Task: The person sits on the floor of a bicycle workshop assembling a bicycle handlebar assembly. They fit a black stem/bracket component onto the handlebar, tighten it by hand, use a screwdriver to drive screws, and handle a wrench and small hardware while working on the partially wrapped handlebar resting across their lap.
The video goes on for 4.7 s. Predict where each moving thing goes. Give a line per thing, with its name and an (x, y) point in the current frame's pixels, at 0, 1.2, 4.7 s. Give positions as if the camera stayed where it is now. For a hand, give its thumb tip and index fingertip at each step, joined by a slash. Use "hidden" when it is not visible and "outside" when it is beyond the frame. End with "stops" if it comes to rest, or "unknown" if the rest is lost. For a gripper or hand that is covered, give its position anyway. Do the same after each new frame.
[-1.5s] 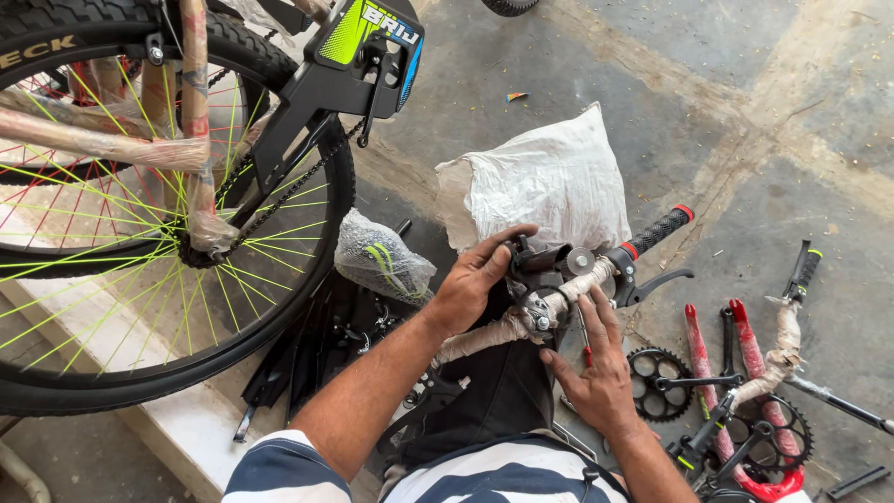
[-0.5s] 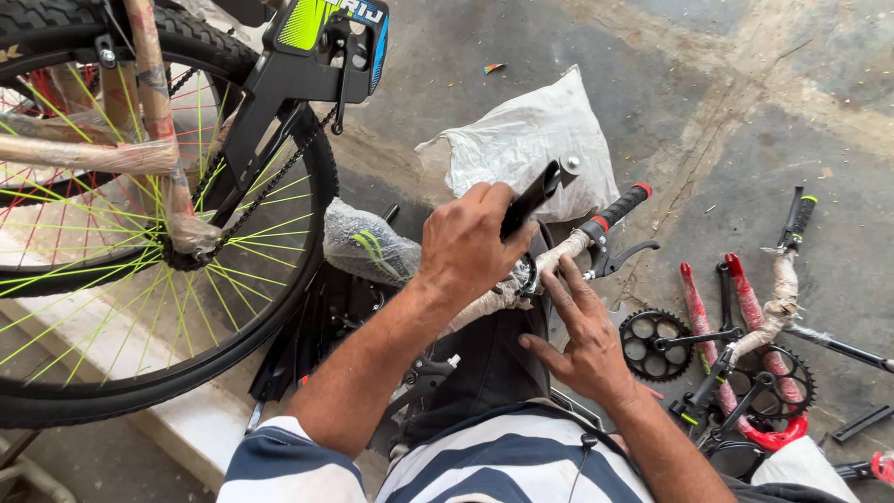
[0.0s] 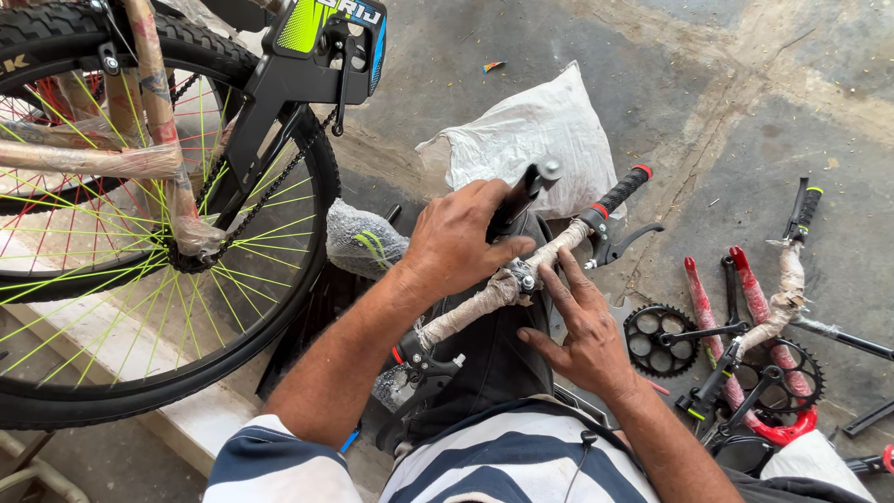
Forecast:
wrapped handlebar with red-trimmed black grips and stem: (517, 279) (516, 306) (690, 237)
black ring-shaped bottle holder bracket: (500, 232) (505, 264) hidden
left hand: (524, 242)/(507, 202) (505, 289)/(513, 219) (676, 243)/(693, 212)
right hand: (522, 336)/(543, 265) (539, 279)/(527, 228) outside

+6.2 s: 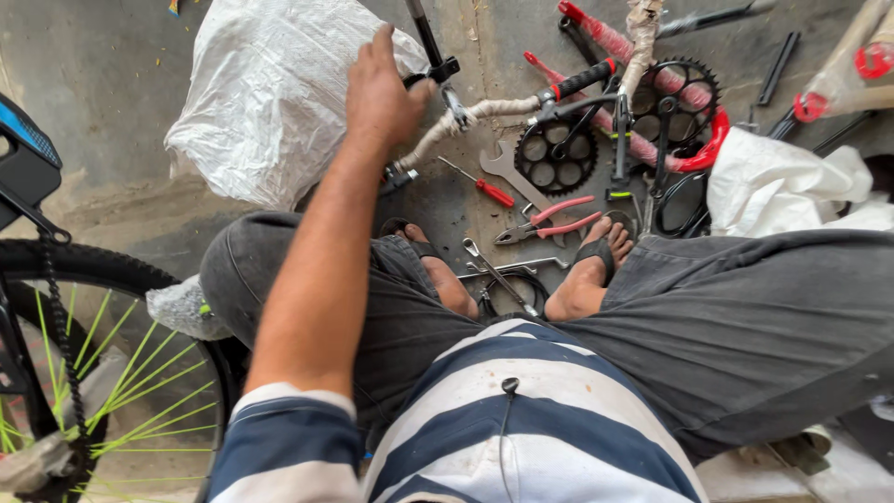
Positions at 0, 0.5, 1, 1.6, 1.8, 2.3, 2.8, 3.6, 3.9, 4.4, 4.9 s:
grey plastic water bottle: hidden (547, 202) (560, 239) (560, 247) (557, 245) (536, 231) (455, 194) (430, 199) (417, 209) (486, 193) (514, 215)
black bottle cap: hidden (577, 180) (586, 216) (597, 254) (603, 258) (545, 170) (501, 149) (485, 147) (461, 153) hidden hidden
left hand: (443, 81)/(392, 7) (554, 247)/(541, 161) (531, 264)/(560, 203) (522, 270)/(558, 213) (526, 267)/(555, 210) (535, 298)/(550, 216) (489, 216)/(500, 183) (468, 231)/(470, 189) (466, 226)/(458, 187) (482, 241)/(459, 174) (497, 257)/(499, 190)

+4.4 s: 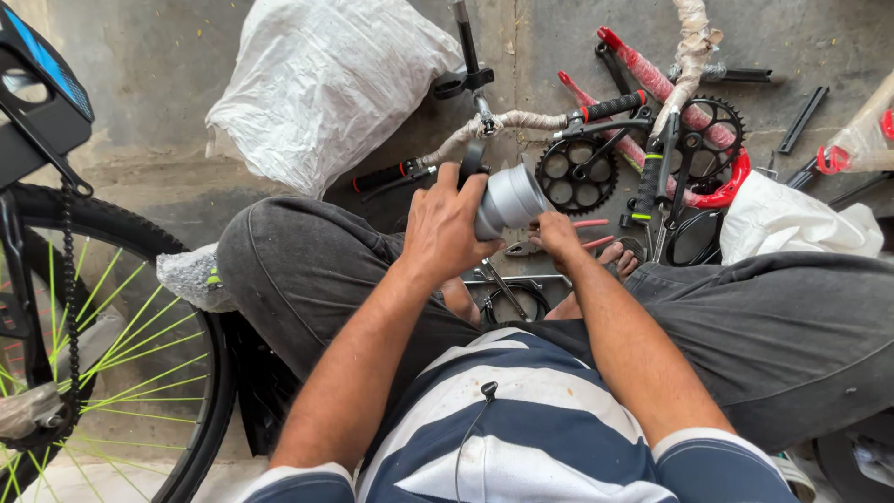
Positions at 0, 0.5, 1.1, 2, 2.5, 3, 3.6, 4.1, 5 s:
grey plastic water bottle: (508, 201) (543, 225) (535, 207) (545, 241) (545, 244) (540, 253) (600, 226) (571, 242) (546, 246)
black bottle cap: hidden hidden (569, 223) (571, 262) (567, 268) (563, 276) (609, 250) (576, 267) (575, 265)
left hand: (498, 248)/(485, 179) (511, 265)/(523, 200) (504, 245)/(518, 180) (501, 272)/(532, 217) (500, 273)/(537, 219) (500, 277)/(537, 230) (537, 247)/(560, 221) (518, 262)/(535, 229) (515, 247)/(544, 219)
right hand: (516, 182)/(503, 199) (534, 131)/(495, 141) (547, 257)/(565, 172) (569, 284)/(548, 248) (551, 297)/(581, 221) (553, 310)/(545, 276) (581, 265)/(593, 223) (568, 287)/(591, 222) (555, 268)/(570, 242)

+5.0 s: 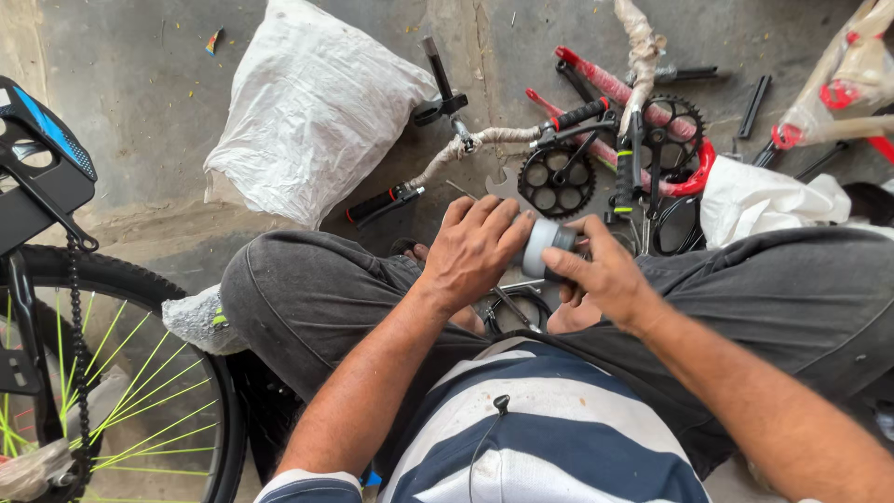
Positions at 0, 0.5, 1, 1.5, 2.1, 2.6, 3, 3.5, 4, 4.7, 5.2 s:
wrapped handlebar with red-trimmed black grips and stem: (465, 141) (465, 141) (465, 141) (465, 141) (465, 141) (467, 125) (471, 124) (471, 95) (395, 294) (362, 327) (365, 330)
black ring-shaped bottle holder bracket: (440, 109) (440, 109) (440, 109) (440, 109) (440, 109) (452, 94) (456, 94) hidden hidden (310, 301) (311, 294)
grey plastic water bottle: (538, 247) (639, 212) (711, 209) (795, 205) (795, 205) (795, 205) (795, 205) (795, 205) hidden hidden hidden
black bottle cap: (566, 254) (678, 212) hidden hidden hidden hidden hidden hidden hidden hidden hidden
left hand: (508, 245)/(530, 213) (613, 209)/(651, 156) (463, 199)/(459, 196) (480, 179)/(479, 177) (491, 164)/(479, 160) (436, 11)/(430, 27) (465, 15)/(458, 17) outside (351, 182)/(341, 164) (258, 351)/(231, 317) (320, 330)/(287, 288)
right hand: (547, 258)/(559, 235) (693, 174)/(662, 180) unknown

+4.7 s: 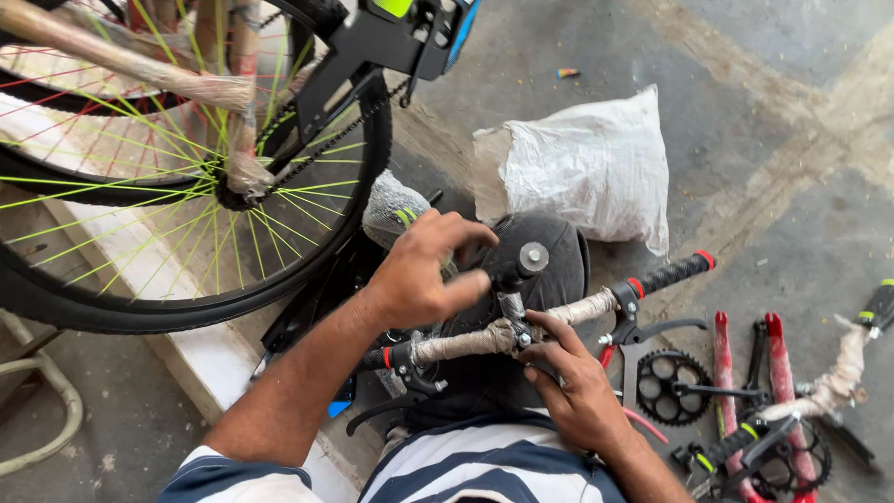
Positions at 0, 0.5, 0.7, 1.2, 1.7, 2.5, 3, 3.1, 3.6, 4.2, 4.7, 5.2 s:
wrapped handlebar with red-trimmed black grips and stem: (517, 333) (514, 335) (512, 336) (515, 337) (514, 336) (495, 331) (502, 332) (502, 334) stops
black ring-shaped bottle holder bracket: (500, 279) (501, 276) (501, 277) (501, 278) (500, 277) (477, 258) (489, 268) (492, 270) (499, 279) (501, 280) (504, 281) (506, 319)
small metal screw: hidden hidden hidden (530, 284) (527, 283) (523, 282) (514, 282) (511, 281) (516, 281) (516, 277) (518, 278) hidden
left hand: (480, 280)/(484, 244) (519, 311)/(518, 264) (517, 315)/(515, 264) (511, 313)/(505, 269) (505, 300)/(502, 264) (486, 281)/(481, 245) (496, 290)/(489, 254) (497, 293)/(491, 257) (499, 300)/(497, 263) (500, 301)/(499, 264) (500, 301)/(499, 266) (495, 339)/(509, 301)
right hand: (529, 373)/(522, 358) (528, 378)/(519, 361) (536, 358)/(532, 341) (520, 294)/(521, 277) (531, 284)/(520, 271) (529, 288)/(526, 274) (515, 293)/(515, 284) (515, 292)/(515, 282) (518, 290)/(522, 283) (527, 309)/(519, 280) (526, 303)/(517, 284) (532, 330)/(527, 295)

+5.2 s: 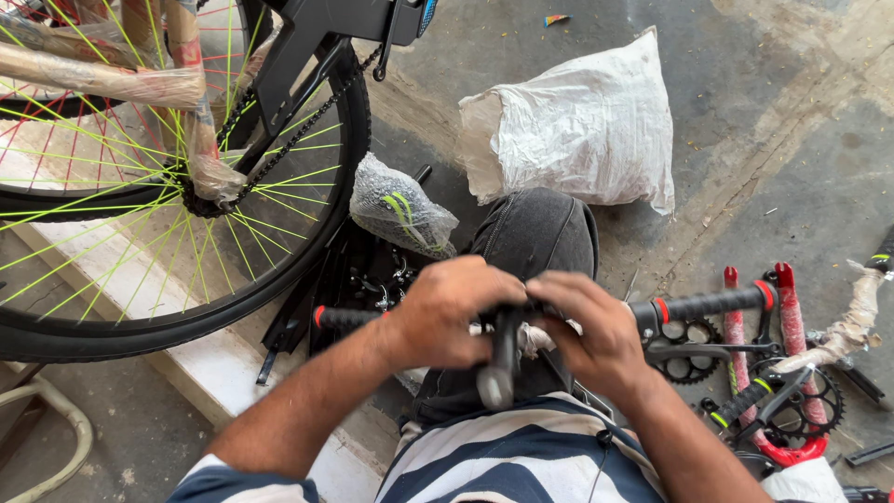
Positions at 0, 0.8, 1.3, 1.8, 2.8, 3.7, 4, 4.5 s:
wrapped handlebar with red-trimmed black grips and stem: (517, 335) (540, 340) (541, 337) (520, 343) (512, 340) (515, 346) (515, 346) (524, 348)
black ring-shaped bottle holder bracket: (514, 310) (563, 370) (560, 365) (508, 312) (504, 313) (520, 319) (522, 322) (548, 323)
left hand: (506, 341)/(518, 301) (535, 396)/(522, 385) (539, 384)/(525, 376) (463, 217)/(465, 196) (505, 241)/(521, 216) (542, 303)/(539, 288) (542, 307)/(536, 294) (516, 320)/(549, 301)
right hand: (544, 323)/(536, 288) (578, 376)/(593, 352) (577, 372)/(579, 349) (558, 334)/(559, 297) (560, 329)/(557, 294) (552, 334)/(555, 299) stops

